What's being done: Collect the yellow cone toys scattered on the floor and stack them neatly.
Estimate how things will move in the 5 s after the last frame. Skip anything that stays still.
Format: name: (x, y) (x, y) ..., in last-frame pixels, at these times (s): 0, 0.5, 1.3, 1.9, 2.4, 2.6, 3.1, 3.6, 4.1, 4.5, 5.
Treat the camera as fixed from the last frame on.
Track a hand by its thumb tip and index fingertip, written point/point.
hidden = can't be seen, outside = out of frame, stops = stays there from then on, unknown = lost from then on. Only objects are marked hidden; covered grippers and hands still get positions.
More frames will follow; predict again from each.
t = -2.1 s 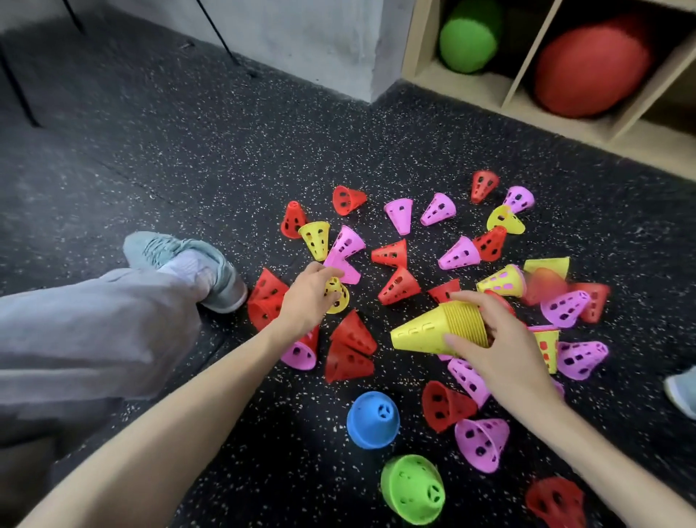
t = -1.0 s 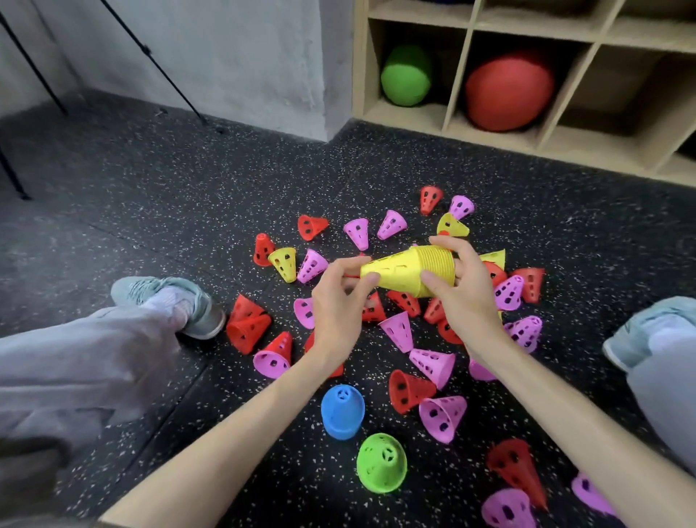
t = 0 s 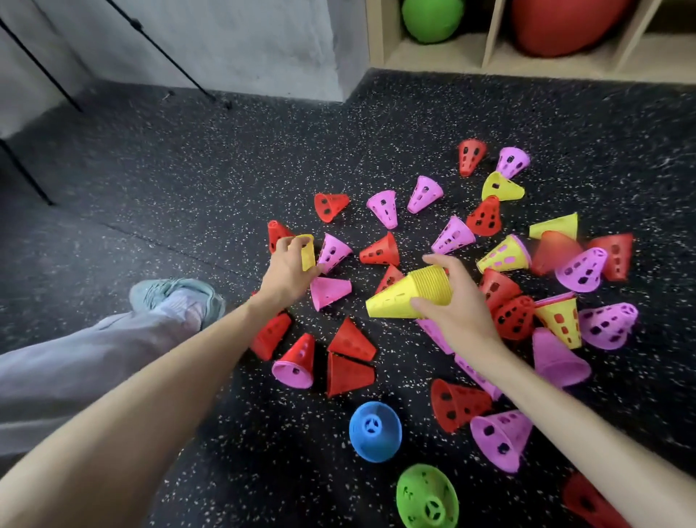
stack of yellow cones: (413, 294) (420, 287) (517, 275) (551, 357) (580, 392) (549, 374) (526, 363) (512, 354) (511, 368) (530, 391) (549, 401)
yellow cone: (306, 251) (309, 260) (417, 303) hidden hidden hidden hidden hidden hidden hidden hidden
yellow cone: (561, 320) (561, 320) (561, 320) (561, 320) (561, 320) (561, 319) (562, 317) (561, 295) (593, 323) (583, 368) (600, 377)
red cone with pink cone nested inside: (556, 299) (556, 299) (556, 299) (556, 299) (556, 299) (556, 299) (555, 299) (549, 279) (562, 308) stops
left hand: (320, 270)/(306, 244) (300, 249)/(305, 244) (425, 282)/(430, 280) (540, 358)/(555, 306) (592, 440)/(606, 351) (571, 419)/(571, 336) (543, 401)/(532, 327) (529, 390)/(520, 321) (530, 407)/(517, 332) (550, 436)/(542, 352) (567, 448)/(563, 359)
right hand: (416, 303)/(422, 260) (422, 294)/(430, 256) (511, 288)/(542, 215) (551, 360)/(572, 294) (575, 402)/(599, 331) (567, 357)/(571, 319) (570, 333)/(564, 301) (569, 310)/(574, 278) (597, 343)/(622, 301) (596, 399)/(609, 335) (604, 402)/(621, 346)

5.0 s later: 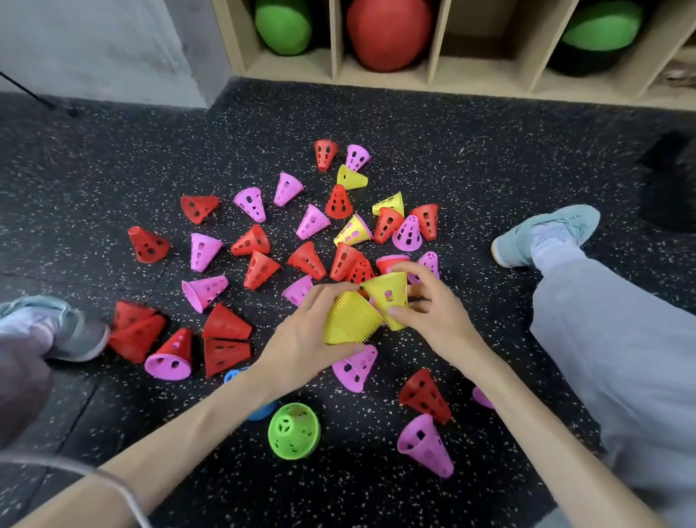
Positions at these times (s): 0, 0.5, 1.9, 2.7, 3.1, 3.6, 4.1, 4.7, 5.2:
stack of yellow cones: (351, 319) (360, 324) (381, 290) (416, 265) (408, 268) (402, 266) (421, 262) (416, 273) (407, 276)
yellow cone: (388, 297) (375, 286) hidden hidden hidden hidden hidden hidden hidden
yellow cone: (352, 232) (352, 232) (352, 232) (358, 230) (357, 233) (351, 237) (341, 232) (375, 285) hidden
pink cone: (362, 226) (362, 226) (362, 226) (366, 226) (365, 230) (363, 238) (373, 246) stops
left hand: (366, 348)/(357, 287) (380, 350)/(354, 293) (388, 315)/(380, 254) (361, 229)/(349, 212) (362, 241)/(349, 213) (353, 245)/(345, 220) (351, 244)/(335, 213) (394, 300)/(383, 258) (397, 296)/(387, 254)
right hand: (388, 312)/(389, 270) (379, 302)/(383, 274) (374, 305)/(388, 263) (411, 270)/(433, 245) (402, 273)/(424, 251) (396, 271)/(418, 248) (418, 265)/(441, 242) (409, 281)/(430, 254) (401, 285)/(430, 260)

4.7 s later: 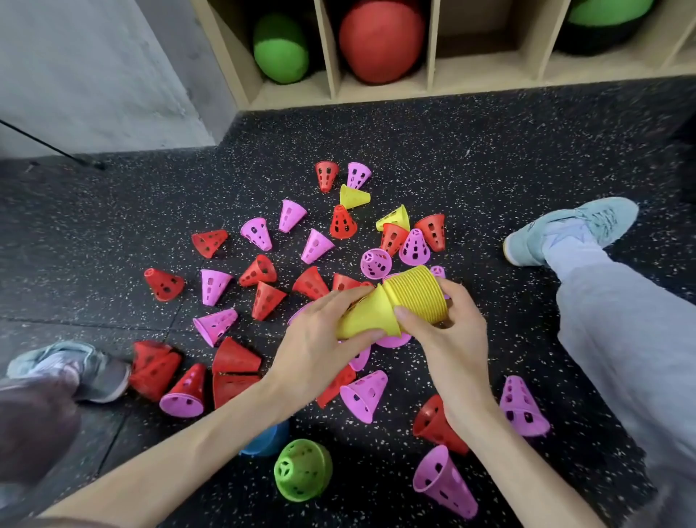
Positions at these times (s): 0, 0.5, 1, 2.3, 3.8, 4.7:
stack of yellow cones: (405, 299) (397, 303) (435, 290) (462, 278) (362, 301) (407, 273)
yellow cone: (394, 219) (394, 219) (394, 219) (389, 211) (334, 310) hidden
left hand: (383, 331)/(371, 285) (388, 326)/(376, 281) (400, 243)/(407, 240) (382, 213)/(381, 212) (355, 314)/(348, 275) (366, 235)/(365, 227)
right hand: (397, 309)/(418, 278) (390, 314)/(420, 283) (428, 296)/(452, 275) (453, 282)/(475, 268) (366, 313)/(374, 281) (405, 287)/(431, 257)

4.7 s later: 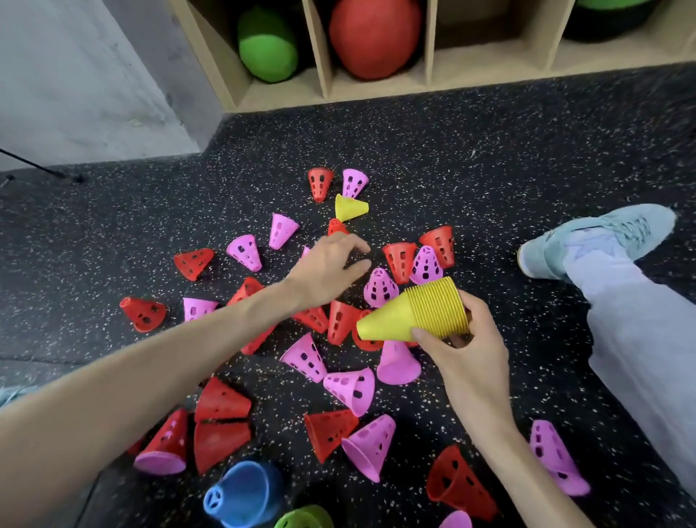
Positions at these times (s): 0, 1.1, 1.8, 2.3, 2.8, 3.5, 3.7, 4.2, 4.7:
stack of yellow cones: (416, 312) (411, 276) (405, 370) (382, 429) (356, 445) (348, 495) (344, 510) (348, 525) (363, 523)
yellow cone: (350, 208) (353, 205) (282, 452) (331, 475) hidden hidden hidden hidden hidden
left hand: (366, 261)/(364, 250) (342, 206)/(346, 195) (292, 425)/(306, 427) (335, 451)/(342, 429) (339, 465)/(332, 413) outside/(322, 471) outside/(318, 473) outside/(338, 492) outside/(353, 487)
right hand: (415, 329)/(444, 292) (407, 288)/(432, 259) (402, 408)/(433, 352) (371, 469)/(392, 404) (357, 479)/(374, 412) (372, 518)/(371, 456) outside/(363, 487) outside/(363, 512) outside/(370, 494)

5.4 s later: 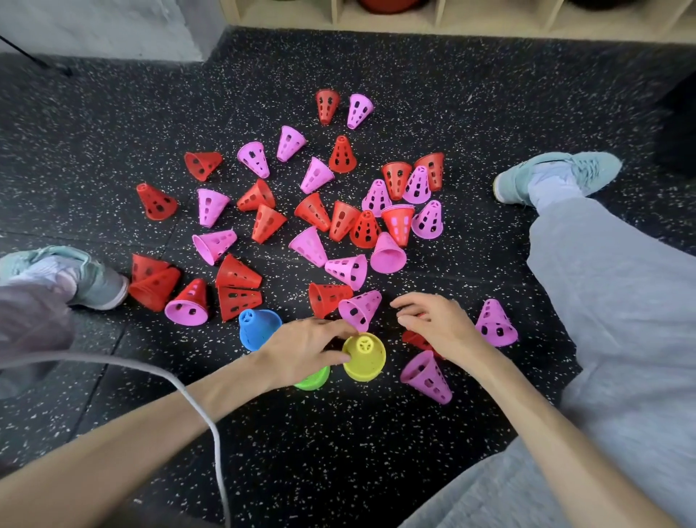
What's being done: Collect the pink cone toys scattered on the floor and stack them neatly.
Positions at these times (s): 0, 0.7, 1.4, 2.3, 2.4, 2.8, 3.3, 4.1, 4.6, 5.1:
pink cone: (360, 309) (373, 306) (368, 260) (384, 258) (384, 260) (383, 272) hidden hidden hidden hidden
pink cone: (425, 377) (425, 380) (406, 296) (387, 275) (386, 277) (387, 285) (401, 274) (401, 270) (398, 267) (392, 266)
pink cone: (348, 270) (348, 270) (348, 270) (348, 270) (348, 270) (348, 270) (351, 268) (358, 274) (371, 269) (383, 260)
left hand: (350, 354)/(354, 331) (375, 320)/(367, 286) (362, 262)/(347, 250) (397, 289)/(372, 232) (396, 290)/(376, 241) (391, 294)/(383, 262) (350, 273)/(348, 250) (365, 289)/(357, 253) (384, 288)/(374, 247) (401, 280)/(392, 238)
right hand: (400, 318)/(388, 305) (422, 371)/(401, 357) (418, 272)/(416, 276) (404, 265)/(398, 273) (403, 265)/(397, 274) (400, 270)/(397, 272) (423, 265)/(423, 265) (424, 262)/(424, 262) (415, 261)/(415, 261) (404, 263)/(403, 262)

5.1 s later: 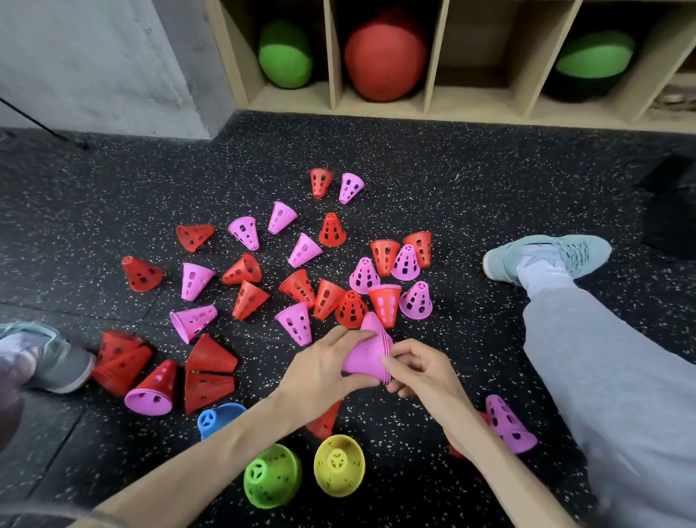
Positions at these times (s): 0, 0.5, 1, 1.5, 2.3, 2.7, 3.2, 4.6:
pink cone: (374, 356) (407, 347) (407, 355) (408, 359) (408, 358) (398, 349) (371, 359) (388, 345)
pink cone: (373, 323) (373, 323) (377, 334) (368, 342) (362, 353) (361, 352) (358, 361) hidden
pink cone: (295, 322) (295, 322) (295, 322) (295, 322) (295, 322) (295, 322) (295, 322) (316, 340)
left hand: (380, 378)/(372, 329) (371, 332)/(371, 314) (369, 340)/(371, 334) (370, 346)/(365, 325) (376, 371)/(361, 331) (382, 372)/(367, 326) (390, 382)/(366, 332) (321, 328)/(325, 323)
right hand: (383, 361)/(383, 360) (421, 347)/(421, 344) (421, 358)/(420, 357) (421, 360)/(420, 359) (422, 358)/(421, 356) (412, 348)/(411, 348) (382, 364)/(379, 361) (403, 346)/(399, 343)

